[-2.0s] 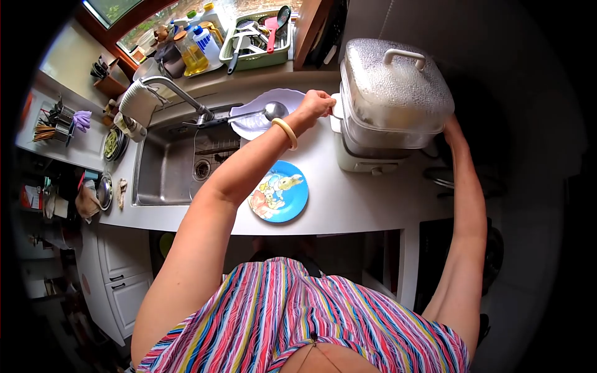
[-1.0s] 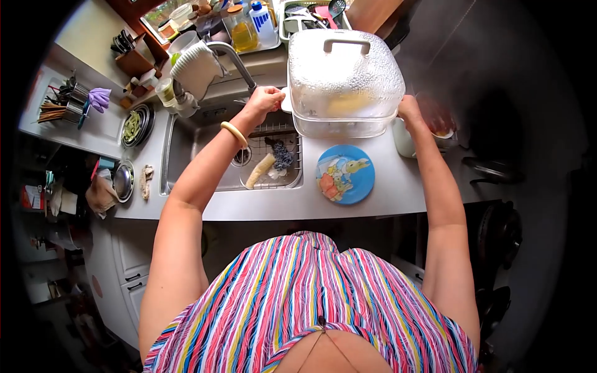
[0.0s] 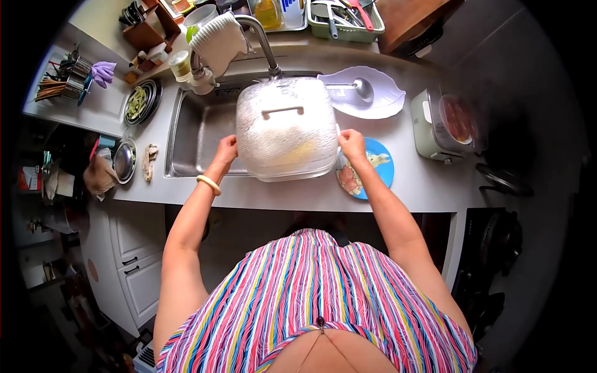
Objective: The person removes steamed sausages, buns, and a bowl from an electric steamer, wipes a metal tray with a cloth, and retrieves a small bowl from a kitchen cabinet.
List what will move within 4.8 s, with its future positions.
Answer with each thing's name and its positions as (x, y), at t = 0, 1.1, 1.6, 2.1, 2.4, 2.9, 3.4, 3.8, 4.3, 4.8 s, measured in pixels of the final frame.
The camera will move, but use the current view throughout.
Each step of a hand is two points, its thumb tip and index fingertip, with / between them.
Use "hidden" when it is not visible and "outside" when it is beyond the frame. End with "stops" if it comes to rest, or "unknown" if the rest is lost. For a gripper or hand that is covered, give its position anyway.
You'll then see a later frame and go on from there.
clear steamer lid with white handle: (285, 124) (322, 140) (337, 139) (343, 136) stops
clear steamer tray with white handles: (287, 152) (317, 152) (330, 151) (337, 153) stops
glass bowl of yellow custard: (291, 149) (321, 158) (332, 155) (339, 151) stops
blue rabbit plate: (367, 168) (367, 168) (396, 183) (412, 181) stops
white cabinet door with hooks: hidden hidden hidden hidden hidden (208, 201) (198, 220) (196, 230) (193, 235) (191, 235)
wire dish gripper with red handle: hidden hidden hidden hidden hidden hidden hidden (217, 233) (217, 233) (206, 238)
left hand: (244, 140)/(246, 141) (279, 149)/(279, 150) (292, 142)/(293, 144) (299, 142)/(299, 143) (280, 141)/(277, 137) (239, 199)/(232, 194) (225, 245)/(224, 241) (213, 264)/(213, 259) (203, 271)/(203, 267) (200, 272)/(200, 269)
right hand: (337, 136)/(340, 135) (366, 148)/(364, 145) (419, 182)/(424, 180) (430, 174)/(434, 172) (441, 183)/(447, 178) (356, 250)/(352, 245) (262, 233)/(262, 232) (219, 222)/(219, 221) (216, 222)/(215, 220) (197, 239)/(203, 235)

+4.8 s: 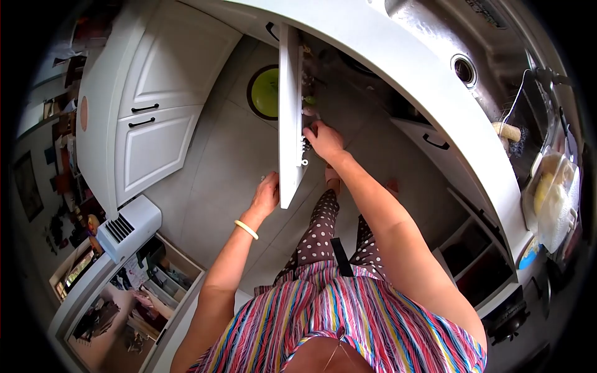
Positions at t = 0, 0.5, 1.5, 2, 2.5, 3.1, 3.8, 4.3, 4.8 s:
white cabinet door with hooks: (291, 116) (292, 114) (403, 185) stops
wire dish gripper with red handle: (312, 133) (355, 132) (530, 332) hidden hidden hidden hidden hidden hidden
left hand: (277, 184)/(282, 179) (277, 184)/(281, 178) (543, 315)/(547, 312) unknown
right hand: (307, 130)/(315, 127) (364, 120)/(355, 121) (525, 354)/(526, 357) unknown

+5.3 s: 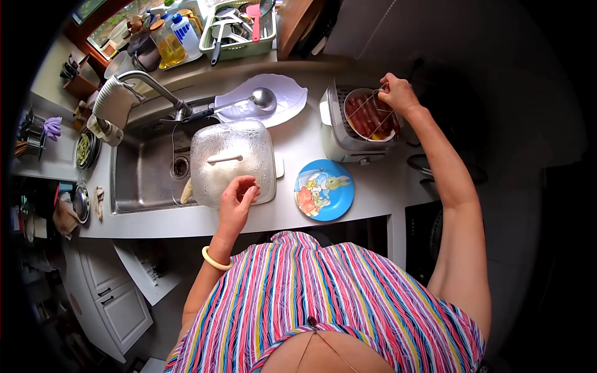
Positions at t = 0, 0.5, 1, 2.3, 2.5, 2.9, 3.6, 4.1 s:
white dish of sausages: (370, 115) (371, 115) (375, 109) (323, 195) stops
wire dish gripper with red handle: (375, 105) (376, 106) (381, 96) (318, 194) (319, 189) (320, 194) (397, 183) (391, 186)
left hand: (255, 188)/(256, 180) (256, 188)/(256, 181) (258, 185)/(259, 178) (247, 197)/(251, 188) (241, 197)/(244, 188) (233, 194)/(236, 186) (203, 175)/(200, 167) (222, 164)/(223, 154)
right hand: (381, 91)/(384, 83) (382, 92)/(385, 84) (389, 82)/(392, 75) (326, 189)/(330, 179) (325, 187)/(330, 177) (330, 186)/(336, 173) (404, 189)/(406, 189) (399, 194)/(399, 190)

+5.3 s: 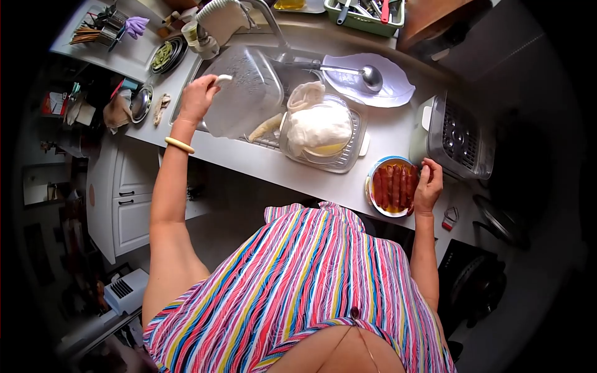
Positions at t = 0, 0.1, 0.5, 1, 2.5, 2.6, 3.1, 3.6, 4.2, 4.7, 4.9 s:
clear steamer lid with white handle: (243, 91) (238, 97) (251, 107) (260, 107) (254, 103) stops
white cloth bundle: (317, 127) (317, 127) (309, 127) (306, 129) (454, 139) stops
beige steamer cloth: (306, 95) (306, 95) (306, 95) (306, 95) (309, 92) (312, 91) (304, 90) (435, 80) (477, 136) stops
left hand: (220, 87)/(218, 81) (219, 95)/(215, 91) (241, 96)/(238, 94) (251, 96)/(247, 94) (303, 100)/(301, 76) (310, 100)/(307, 80) (301, 87)/(299, 82) (433, 71)/(441, 61) (485, 107)/(482, 102) (224, 115)/(222, 115) (222, 121)/(222, 122)
right hand: (428, 167)/(427, 162) (420, 158)/(418, 154) (331, 128)/(329, 111) (319, 132)/(319, 117) (506, 151)/(512, 141) (496, 158)/(501, 147) (494, 179)/(498, 169) (499, 191)/(505, 184) (500, 242)/(502, 238) (409, 155)/(404, 154) (381, 143)/(380, 142)

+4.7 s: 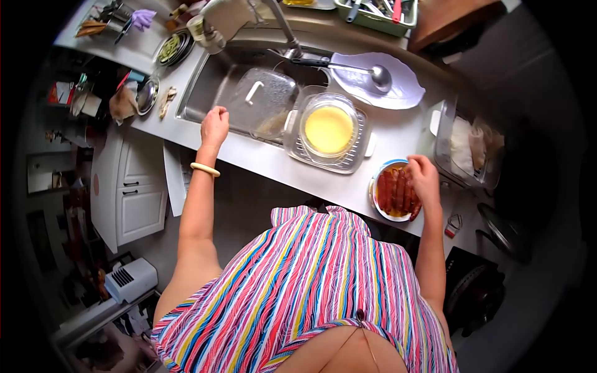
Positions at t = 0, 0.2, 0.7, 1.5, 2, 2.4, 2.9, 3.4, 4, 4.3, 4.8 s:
clear steamer lid with white handle: (261, 100) (261, 100) (261, 100) (261, 100) (261, 100) (261, 100) (261, 100) (261, 100) (244, 90) (214, 92) (221, 81)
clear steamer tray with white handles: (329, 134) (329, 134) (332, 134) (341, 130) (427, 118) (479, 140) stops
glass bowl of yellow custard: (328, 130) (328, 130) (331, 130) (340, 127) (430, 113) (484, 134) stops
left hand: (228, 111)/(226, 111) (227, 117)/(226, 118) (285, 122)/(287, 123) (292, 124)/(294, 126) (366, 93)/(365, 99) (443, 113)/(440, 117) (446, 121)/(442, 125) (240, 104)/(236, 104) (219, 96)/(218, 97) (183, 99)/(183, 103) (173, 86)/(176, 90)
right hand: (415, 161)/(411, 159) (388, 146)/(387, 145) (378, 140)/(376, 143) (388, 140)/(388, 142) (476, 143)/(471, 145) (507, 159)/(504, 160) (507, 160)/(504, 160) (521, 202)/(520, 194) (361, 111)/(358, 108) (240, 125)/(233, 117) (221, 97)/(222, 96)

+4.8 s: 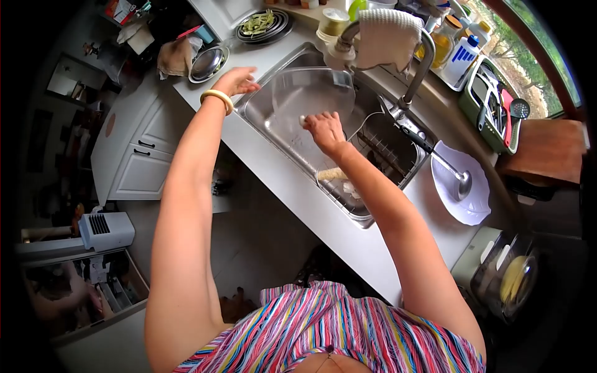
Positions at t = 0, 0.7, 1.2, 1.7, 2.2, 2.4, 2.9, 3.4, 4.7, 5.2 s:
clear steamer lid with white handle: (312, 101) (311, 135) (542, 285) (527, 287) (525, 294) stops
blue rabbit plate: (428, 289) (428, 289) (428, 289) (428, 289) (428, 289) (428, 289) (428, 289) (428, 289) (412, 252) (413, 233)
white dish of sausages: (429, 293) (429, 293) (429, 293) (429, 293) (429, 293) (429, 293) (429, 293) (429, 293) (413, 250) (414, 230)
wire dish gripper with red handle: (453, 325) (453, 325) (453, 325) (453, 325) (453, 325) (453, 325) (452, 325) (455, 341) (442, 295) (452, 288)
left hand: (255, 76)/(255, 83) (200, 228)/(198, 223) (304, 195)/(306, 185) (355, 232)/(359, 224) (382, 275)/(383, 269) (406, 290)/(407, 285) (412, 301)/(412, 295) (389, 293)/(389, 290) (392, 227)/(392, 227) (388, 198)/(389, 195)
right hand: (309, 124)/(309, 123) (301, 124)/(299, 121) (560, 298)/(563, 287) (545, 290)/(546, 284) (535, 350)/(541, 341) (476, 347)/(476, 344) (443, 331)/(454, 326) (459, 344)/(459, 343) (455, 299)/(455, 294) (451, 296)/(460, 292)

